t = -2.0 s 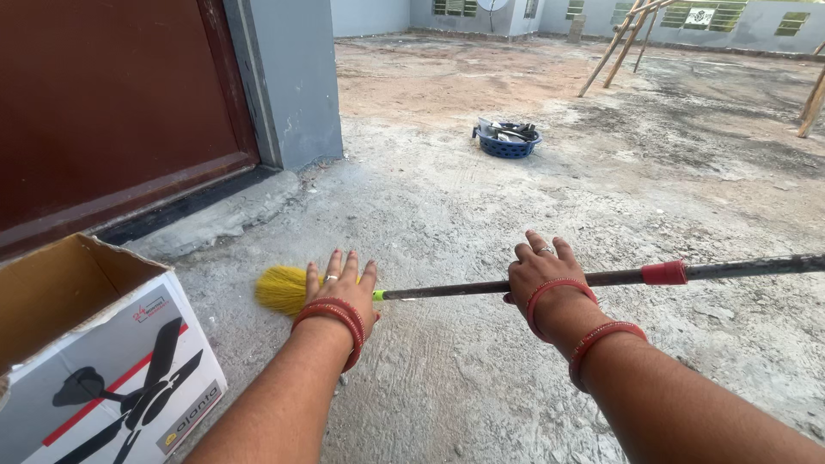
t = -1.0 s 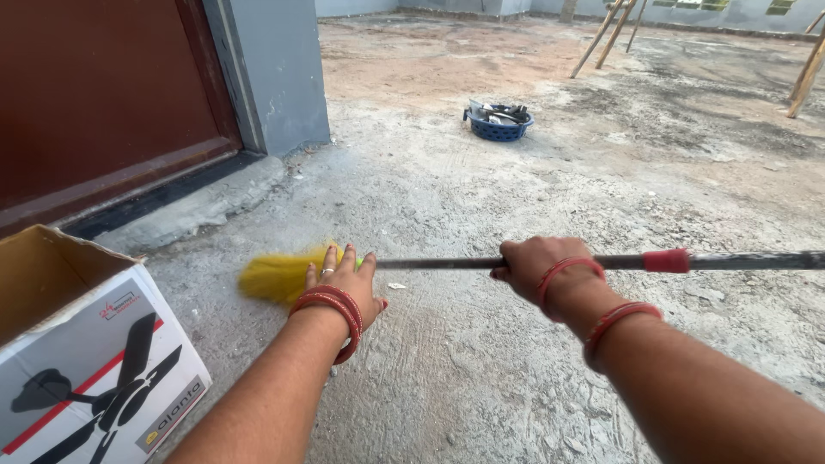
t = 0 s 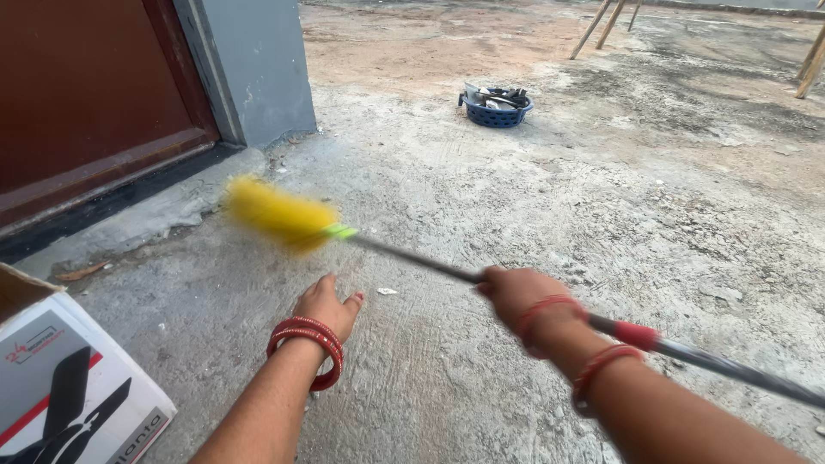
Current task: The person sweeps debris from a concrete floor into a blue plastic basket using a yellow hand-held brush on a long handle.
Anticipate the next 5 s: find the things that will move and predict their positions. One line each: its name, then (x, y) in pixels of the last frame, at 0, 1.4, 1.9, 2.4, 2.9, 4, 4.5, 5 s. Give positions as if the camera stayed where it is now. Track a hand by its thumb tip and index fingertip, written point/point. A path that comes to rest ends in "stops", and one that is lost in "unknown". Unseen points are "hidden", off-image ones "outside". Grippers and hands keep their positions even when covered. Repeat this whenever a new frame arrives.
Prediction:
long-handled yellow brush: (451, 272) (523, 293) (647, 313) (482, 308) (474, 218) (127, 229) (299, 233) (369, 210)
left hand: (360, 297)/(328, 277) (483, 297)/(467, 313) (490, 342)/(482, 342) (397, 296)/(398, 299) (360, 214)/(362, 226) (197, 213)/(201, 223) (206, 208)/(210, 220) (342, 165)/(345, 175)
right hand: (478, 289)/(481, 297) (606, 327)/(581, 313) (754, 335)/(731, 348) (604, 341)/(569, 331) (592, 235)/(568, 236) (280, 274)/(276, 286) (364, 270)/(365, 270) (448, 233)/(442, 246)

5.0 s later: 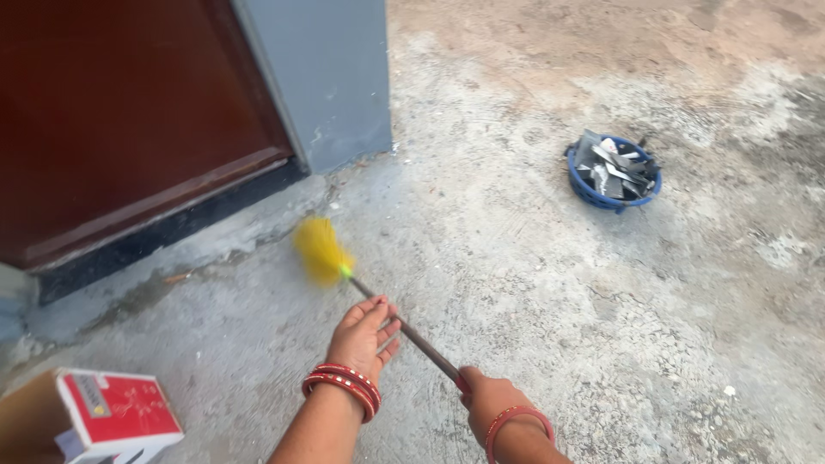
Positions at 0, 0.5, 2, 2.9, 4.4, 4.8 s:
long-handled yellow brush: (406, 330) (493, 277) (570, 201) (521, 198) (629, 179) (701, 217)
left hand: (383, 304)/(387, 300) (450, 303)/(448, 301) (521, 199)/(515, 203) (534, 177)/(527, 180) (595, 154)/(587, 158) (658, 145)/(646, 150)
right hand: (471, 395)/(465, 392) (583, 346)/(576, 342) (648, 241)/(637, 233) (620, 241)/(592, 226) (739, 226)/(715, 210) (820, 240)/(787, 230)

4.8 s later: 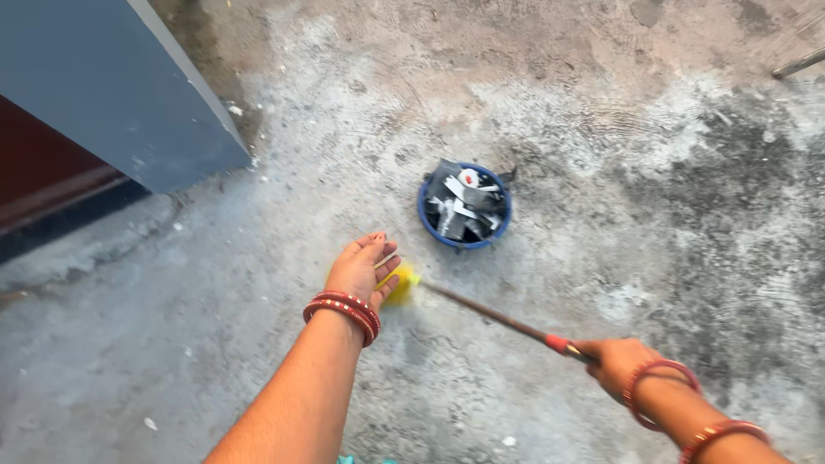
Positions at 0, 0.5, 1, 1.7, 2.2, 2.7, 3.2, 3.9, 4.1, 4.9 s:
long-handled yellow brush: (482, 309) (501, 300) (496, 245) (502, 128) (539, 127) (564, 136) (537, 94) (609, 130) (626, 161) (592, 126)
left hand: (381, 238)/(382, 238) (440, 239)/(439, 239) (442, 190)/(442, 191) (448, 155)/(446, 158) (472, 141)/(468, 147) (495, 128)/(492, 132) (507, 112)/(502, 117) (523, 83)/(521, 89) (524, 86)/(524, 90) (503, 81)/(502, 88)
right hand: (589, 369)/(570, 345) (616, 369)/(589, 352) (591, 291)/(553, 273) (593, 160)/(564, 154) (613, 130)/(603, 138) (649, 141)/(635, 145) (635, 116)/(624, 115) (691, 178)/(688, 178) (662, 213)/(661, 223) (629, 180)/(626, 185)

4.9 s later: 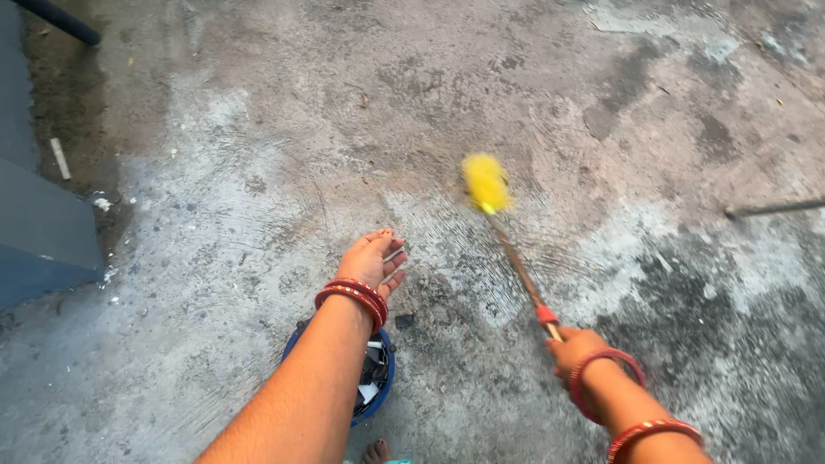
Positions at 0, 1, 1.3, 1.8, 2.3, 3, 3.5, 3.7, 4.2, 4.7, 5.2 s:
long-handled yellow brush: (516, 262) (455, 192) (409, 133) (351, 123) (312, 117) (297, 184) (323, 229) (328, 233) (325, 238) (327, 252) (320, 241)
blue plastic basket of scraps: (342, 369) (342, 369) (342, 369) (342, 369) (342, 369) (342, 369) (342, 369) (342, 369) (342, 369) (342, 369) (300, 326)
small black plastic scrap: (405, 322) (405, 322) hidden hidden hidden hidden hidden (380, 292) (361, 266) (343, 303) (343, 303)
left hand: (389, 231)/(391, 232) (358, 178)/(358, 180) (317, 154)/(319, 159) (270, 132)/(276, 137) (270, 126)/(272, 132) (312, 216)/(313, 221) (368, 267)/(365, 275) (376, 279)/(382, 303) (370, 261)/(368, 261) (350, 309)/(349, 324) (346, 326)/(360, 328)
right hand: (547, 341)/(545, 342) (532, 203)/(533, 208) (493, 152)/(487, 150) (426, 114)/(422, 118) (396, 78)/(384, 84) (363, 137)/(359, 135) (383, 210)/(382, 205) (376, 227)/(375, 223) (368, 228)/(372, 223) (365, 235)/(374, 228) (359, 225)/(369, 216)

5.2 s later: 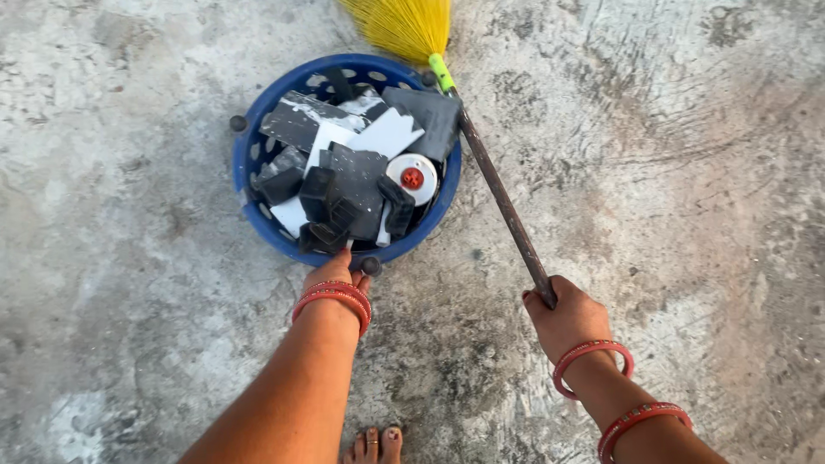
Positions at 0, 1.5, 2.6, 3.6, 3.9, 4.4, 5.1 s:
long-handled yellow brush: (503, 200) outside outside outside outside outside (780, 163)
blue plastic basket of scraps: (348, 161) outside outside hidden hidden hidden outside
small black plastic scrap: (397, 206) (648, 67) outside hidden hidden hidden hidden
left hand: (344, 245)/(348, 262) (504, 78)/(497, 98) outside outside outside outside (570, 10)/(554, 33)
right hand: (527, 292)/(546, 311) outside outside outside outside outside (796, 298)/(791, 303)

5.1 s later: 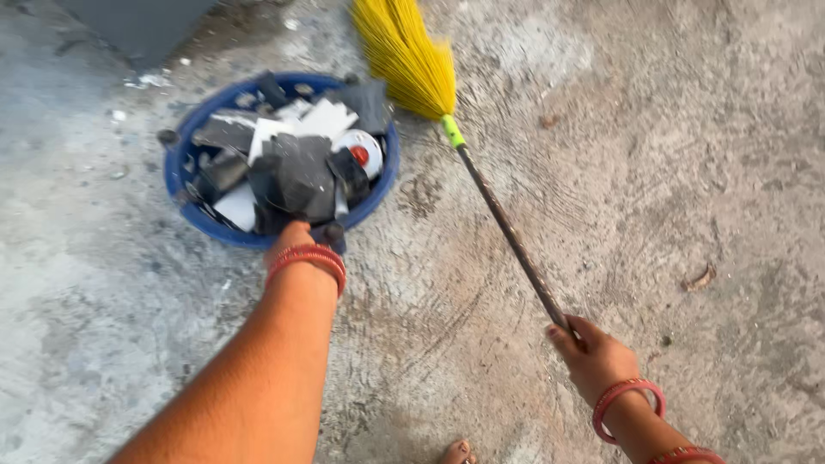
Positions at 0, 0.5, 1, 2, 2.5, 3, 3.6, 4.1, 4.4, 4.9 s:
long-handled yellow brush: (509, 236) (522, 256) (556, 232) (604, 191) (699, 178) (611, 21) (785, 67) outside outside outside
blue plastic basket of scraps: (282, 160) (313, 164) (313, 164) (313, 164) (313, 164) (313, 164) (313, 164) hidden hidden hidden
small black plastic scrap: (348, 174) (364, 184) (364, 184) hidden hidden hidden hidden hidden hidden hidden
left hand: (307, 221)/(310, 230) (342, 206)/(349, 211) (389, 196)/(391, 197) outside outside outside outside outside outside outside
right hand: (555, 335)/(566, 330) (583, 366)/(597, 359) (677, 404)/(677, 362) (659, 432)/(674, 384) (721, 363)/(716, 351) (808, 307)/(746, 272) outside/(817, 239) outside (697, 151)/(670, 150) (785, 150)/(773, 141)

